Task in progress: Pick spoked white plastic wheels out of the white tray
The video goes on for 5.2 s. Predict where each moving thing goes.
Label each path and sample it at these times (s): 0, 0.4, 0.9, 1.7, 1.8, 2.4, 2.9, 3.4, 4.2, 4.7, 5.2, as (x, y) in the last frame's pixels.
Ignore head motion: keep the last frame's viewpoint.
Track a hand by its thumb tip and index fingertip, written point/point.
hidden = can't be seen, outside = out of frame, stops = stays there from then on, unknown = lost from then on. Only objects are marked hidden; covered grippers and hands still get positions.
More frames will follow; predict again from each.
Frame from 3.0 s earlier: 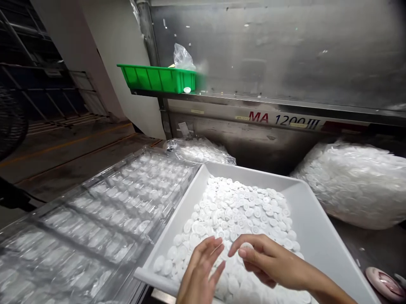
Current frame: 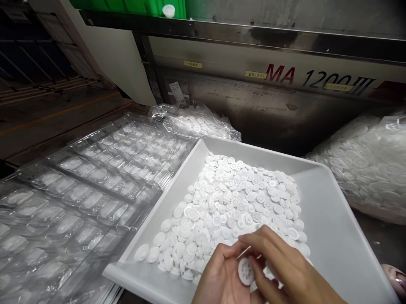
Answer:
handful of white spoked plastic wheels: (246, 271) (249, 264) (251, 263) (249, 259) (249, 260) (241, 253) (239, 250) (236, 247) (237, 244) stops
left hand: (241, 242)/(256, 236) (245, 242)/(260, 232) (240, 240)/(256, 230) (237, 235)/(249, 232) (239, 236)/(249, 233) (232, 236)/(239, 225) (228, 232)/(238, 225) (235, 234)/(233, 225) (237, 239)/(228, 226) (234, 240)/(232, 223) (232, 238)/(229, 219)
right hand: (252, 264)/(235, 248) (250, 272)/(238, 239) (274, 259)/(267, 244) (262, 250)/(255, 248) (263, 252)/(257, 250) (260, 262)/(254, 254) (268, 261)/(252, 265) (260, 263)/(253, 253) (261, 256)/(251, 240) stops

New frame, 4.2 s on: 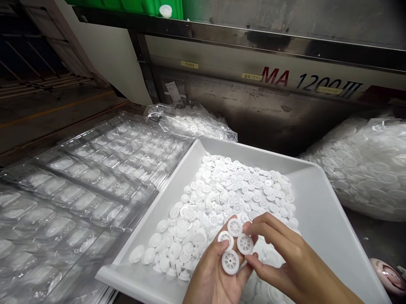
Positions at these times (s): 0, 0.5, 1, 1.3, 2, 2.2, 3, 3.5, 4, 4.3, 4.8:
left hand: (234, 238)/(225, 225) (231, 238)/(229, 223) (228, 236)/(226, 219) (226, 236)/(226, 221) (223, 235)/(233, 220) (229, 243)/(236, 224) (225, 237)/(237, 220) (219, 235)/(231, 222) (226, 247)/(231, 221) (224, 242)/(234, 222) (219, 236)/(239, 221)
right hand: (257, 254)/(247, 239) (257, 254)/(248, 241) (257, 254)/(248, 240) (256, 254)/(249, 238) (257, 261)/(248, 254) (256, 261)/(248, 253) (248, 277)/(234, 268) outside/(240, 279) outside/(242, 286) outside/(245, 289) (249, 283)/(239, 279)

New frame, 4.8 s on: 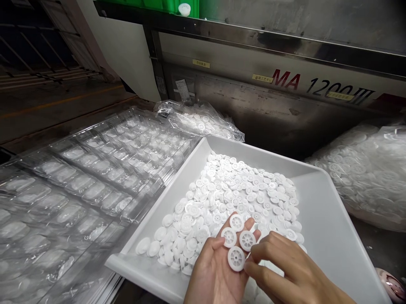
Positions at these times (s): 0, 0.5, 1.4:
left hand: (226, 232)/(246, 219) (224, 231)/(240, 219) (219, 232)/(230, 216)
right hand: (258, 279)/(246, 275) (263, 264)/(251, 263) (305, 266)/(292, 236)

